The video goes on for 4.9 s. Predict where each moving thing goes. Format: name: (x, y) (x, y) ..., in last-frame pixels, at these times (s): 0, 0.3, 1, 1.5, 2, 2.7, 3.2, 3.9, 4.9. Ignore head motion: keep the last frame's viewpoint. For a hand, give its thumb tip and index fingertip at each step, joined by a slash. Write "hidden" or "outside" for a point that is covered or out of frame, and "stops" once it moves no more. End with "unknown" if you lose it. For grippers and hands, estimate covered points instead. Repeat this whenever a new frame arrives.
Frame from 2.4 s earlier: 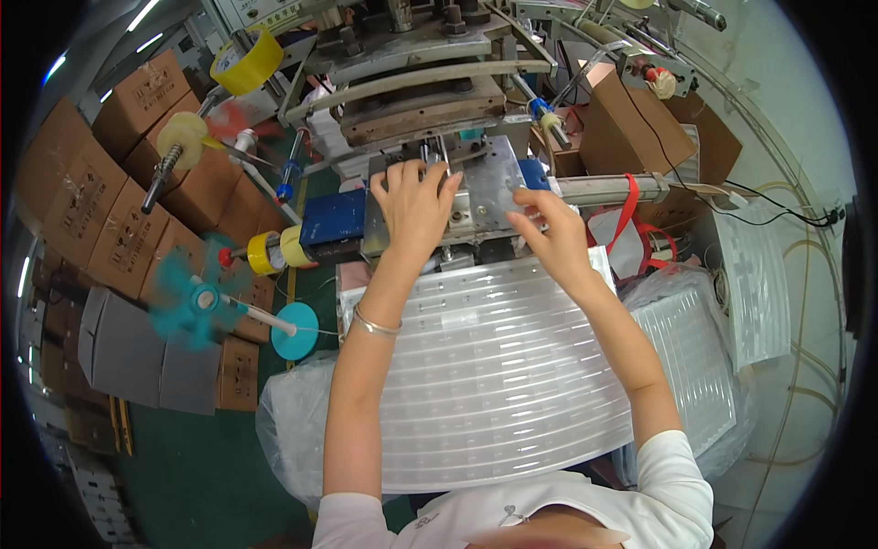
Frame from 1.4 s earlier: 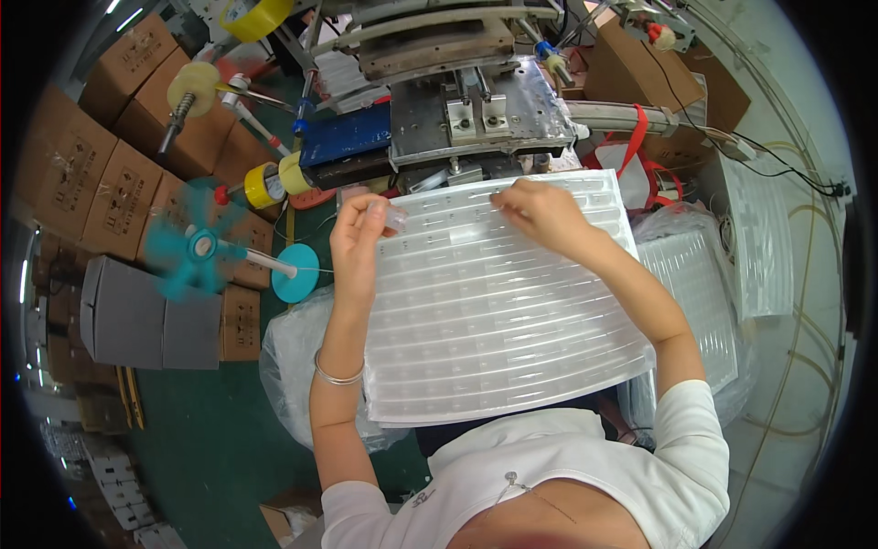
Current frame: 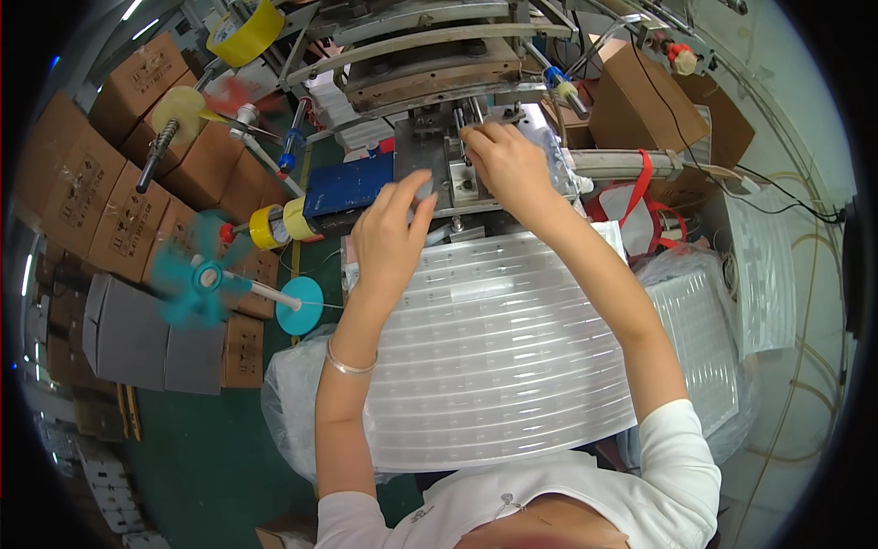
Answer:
small clear plastic tube: (424, 188) (460, 248) (504, 258) hidden hidden hidden hidden hidden hidden
small clear plastic tube: (473, 128) (479, 129) (489, 142) (489, 142) (456, 141) (457, 266) (455, 297) (406, 279) hidden
small clear plastic tube: hidden hidden (541, 259) (565, 208) (497, 142) (491, 141) (491, 141) (491, 141) (502, 272)
small clear plastic tube: hidden hidden hidden hidden hidden hidden (544, 277) (540, 208) (483, 133)
left hand: (438, 203)/(428, 178) (463, 269)/(463, 245) (500, 285)/(501, 274) (487, 277)/(485, 261) (465, 162)/(458, 138) (470, 276)/(460, 256) (465, 302)/(452, 283) (410, 284)/(421, 272) (508, 279)/(503, 259)
right hand: (473, 149)/(470, 131) (485, 148)/(480, 127) (541, 270)/(532, 256) (566, 222)/(564, 204) (500, 159)/(503, 138) (550, 176)/(553, 157) (557, 281)/(541, 279) (547, 221)/(540, 203) (525, 259)/(514, 234)

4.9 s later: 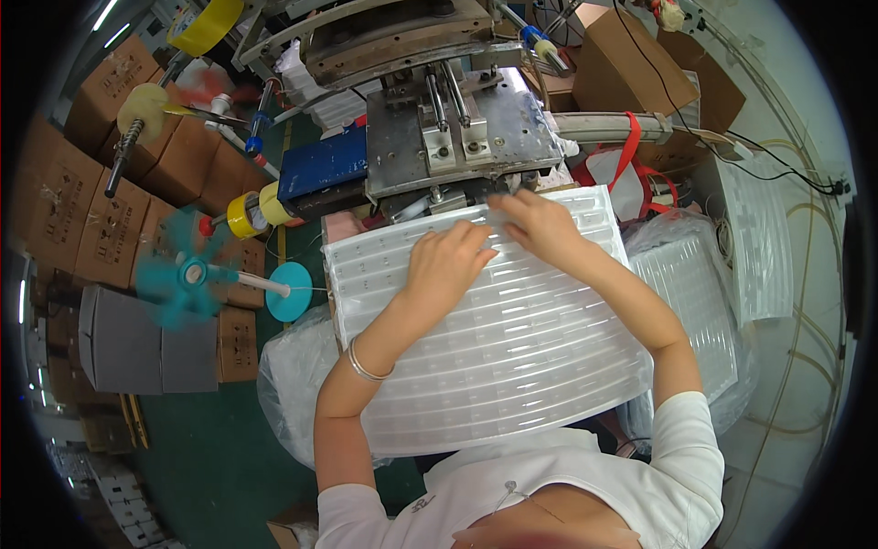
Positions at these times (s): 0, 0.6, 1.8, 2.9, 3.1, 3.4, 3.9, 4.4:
small clear plastic tube: (457, 99) (511, 237) hidden hidden hidden hidden hidden hidden
small clear plastic tube: hidden (462, 102) (460, 109) (424, 150) (431, 199) (414, 242) (424, 267) hidden
small clear plastic tube: hidden hidden (554, 244) (437, 96) (447, 94) (462, 108) stops
small clear plastic tube: hidden hidden hidden hidden hidden hidden (572, 245) (526, 185)
left hand: (492, 250)/(485, 229) (508, 261)/(512, 237) (492, 256)/(496, 241) (430, 161)/(422, 135) (437, 210)/(428, 186) (432, 252)/(421, 230) (429, 273)/(437, 265) (419, 263)/(418, 254)
right hand: (510, 228)/(496, 202) (467, 117)/(465, 95) (560, 244)/(549, 236) (450, 115)/(450, 95) (453, 113)/(455, 92) (562, 167)/(559, 151) (582, 244)/(572, 235) (544, 192)/(535, 181)

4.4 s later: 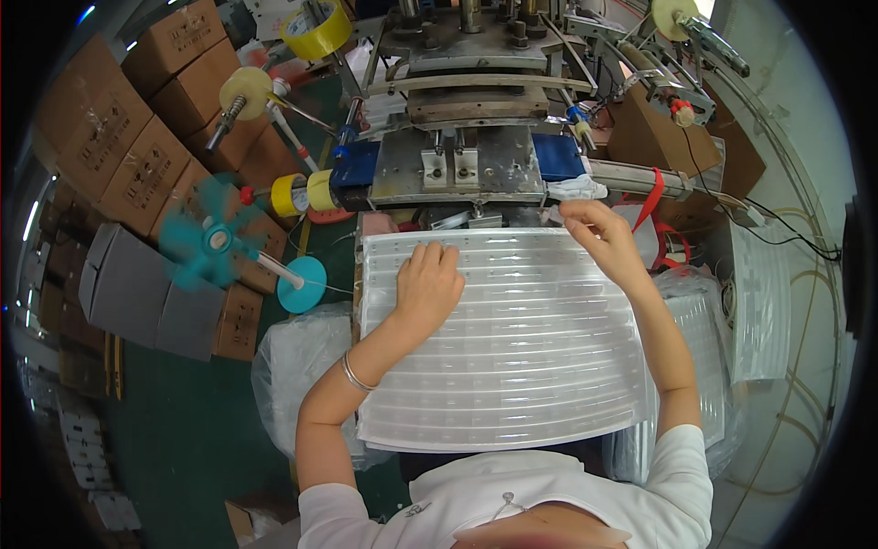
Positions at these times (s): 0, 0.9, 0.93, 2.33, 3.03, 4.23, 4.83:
small clear plastic tube: (461, 139) (497, 224) (500, 224) hidden hidden hidden hidden
small clear plastic tube: (557, 214) (512, 126) (512, 126) (455, 135) (483, 220) hidden hidden
small clear plastic tube: hidden hidden hidden (609, 216) (515, 125) (488, 137) (475, 131)
small clear plastic tube: hidden hidden hidden hidden hidden (381, 298) (555, 160)
left hand: (450, 271)/(451, 262) (498, 237)/(502, 209) (500, 239)/(505, 210) (495, 213)/(490, 187) (486, 233)/(485, 207) (352, 325)/(351, 308) (488, 140)/(478, 120)
right hand: (571, 225)/(564, 214) (504, 145)/(509, 120) (504, 146)/(511, 117) (608, 229)/(605, 209) (497, 139)/(502, 122) (385, 313)/(376, 305) (555, 173)/(554, 154)

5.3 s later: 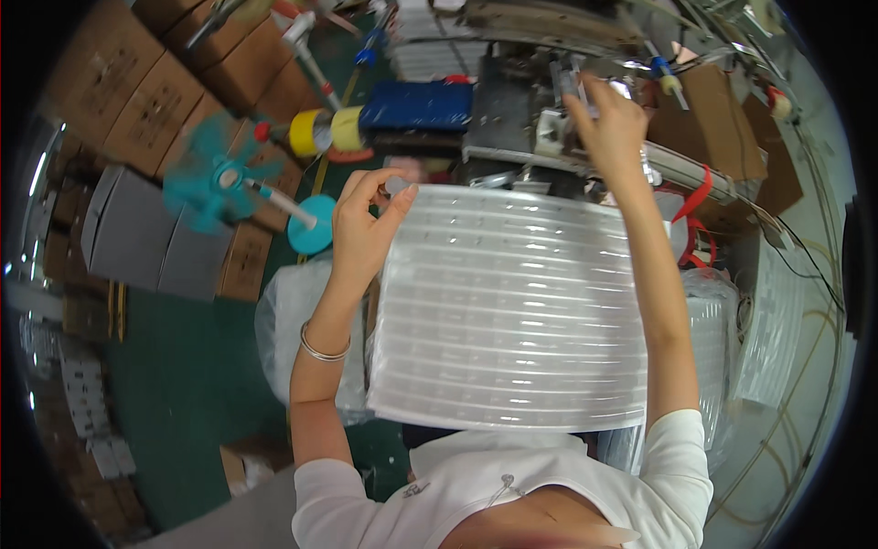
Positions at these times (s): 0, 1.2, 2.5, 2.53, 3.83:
small clear plastic tube: (397, 187) (426, 219) hidden hidden hidden
small clear plastic tube: (573, 86) (528, 98) (410, 259) (412, 257) hidden
small clear plastic tube: hidden (499, 213) (568, 98) (568, 98) (532, 79)
left hand: (412, 195)/(400, 176) (409, 217)/(421, 209) (396, 276)/(403, 257) (396, 273)/(403, 254) (535, 101)/(526, 79)
right hand: (573, 97)/(584, 80) (498, 223)/(498, 204) (480, 240)/(468, 227) (475, 248)/(462, 236) (580, 156)/(586, 134)

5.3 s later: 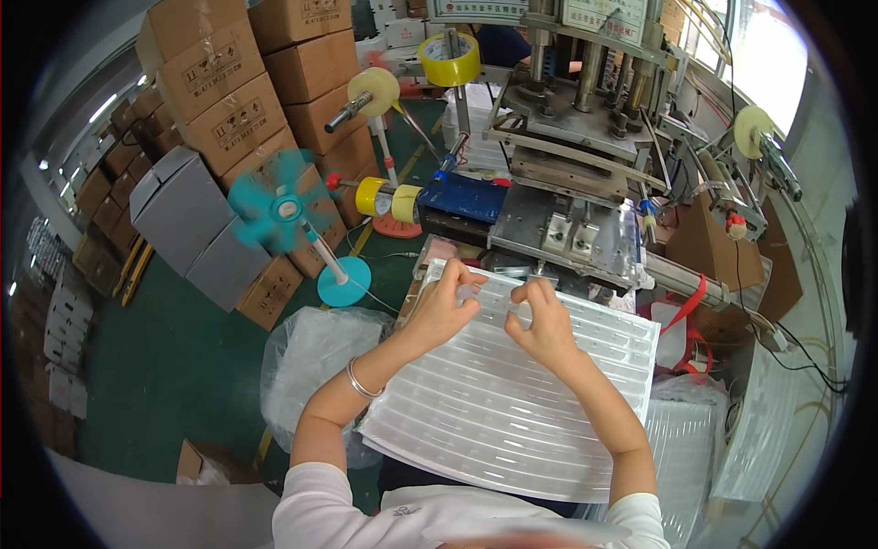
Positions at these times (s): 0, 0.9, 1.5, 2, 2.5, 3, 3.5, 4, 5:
small clear plastic tube: (587, 213) (573, 209) (477, 320) hidden hidden hidden hidden hidden hidden
small clear plastic tube: (520, 310) (609, 216) (593, 206) (593, 206) (593, 206) (581, 188) (549, 271) (546, 282) hidden
small clear plastic tube: hidden hidden (502, 335) (513, 334) (580, 306) (604, 231) (590, 195) (598, 207) (598, 207)
small clear plastic tube: hidden hidden hidden hidden (533, 336) (533, 336) (533, 336) (541, 339) (615, 255)
left hand: (468, 298)/(465, 275) (572, 228)/(569, 209) (467, 322)/(477, 311) (492, 335)/(506, 319) (478, 323)/(491, 306) (559, 207)/(557, 186) (529, 296)/(532, 275) (511, 298)/(518, 283) (540, 233)/(540, 212)
right hand: (513, 316)/(517, 301) (600, 236)/(609, 219) (592, 239)/(606, 215) (527, 347)/(521, 336) (572, 309)/(574, 297) (597, 247)/(605, 231) (577, 209)/(582, 195) (549, 347)/(538, 332) (608, 269)/(614, 251)

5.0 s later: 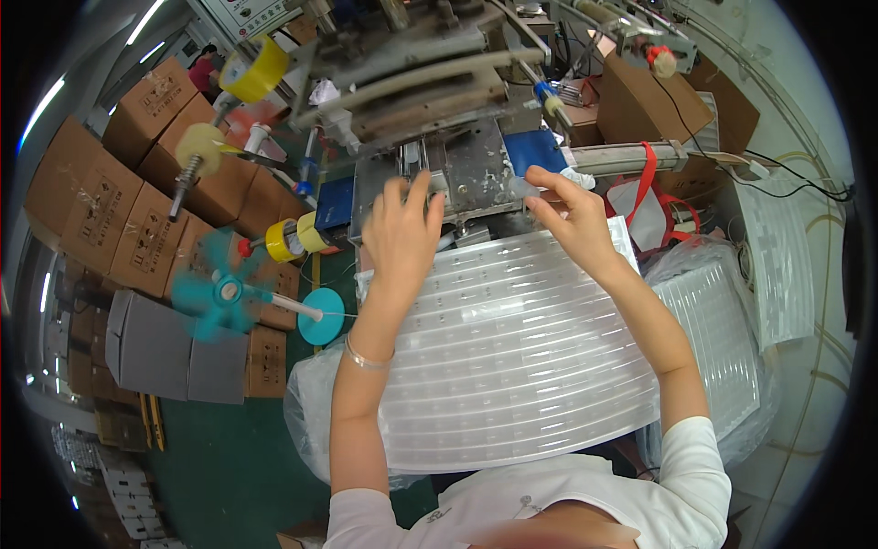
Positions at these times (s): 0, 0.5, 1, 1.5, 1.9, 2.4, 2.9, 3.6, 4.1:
small clear plastic tube: (423, 156) (461, 256) (481, 304) hidden hidden hidden hidden hidden hidden
small clear plastic tube: (524, 188) (472, 133) (481, 146) (481, 146) (481, 146) (441, 143) (442, 241) (425, 317) (441, 284)
small clear plastic tube: hidden hidden hidden (548, 267) (515, 234) (494, 170) (470, 143) (478, 158) (478, 158)
small clear plastic tube: hidden hidden hidden hidden hidden hidden hidden (545, 297) (566, 230)
left hand: (438, 201)/(426, 180) (467, 268)/(462, 246) (475, 321)/(476, 301) (501, 309)/(506, 293) (462, 297)/(457, 273) (455, 163)/(442, 141) (431, 262)/(457, 246) (420, 284)/(436, 298) (437, 290)/(446, 268)
right hand: (529, 202)/(527, 178) (466, 150)/(465, 135) (530, 260)/(517, 240) (544, 274)/(545, 253) (515, 254)/(511, 235) (501, 187)/(502, 166) (474, 157)/(473, 137) (562, 300)/(550, 296) (560, 249)/(559, 237)

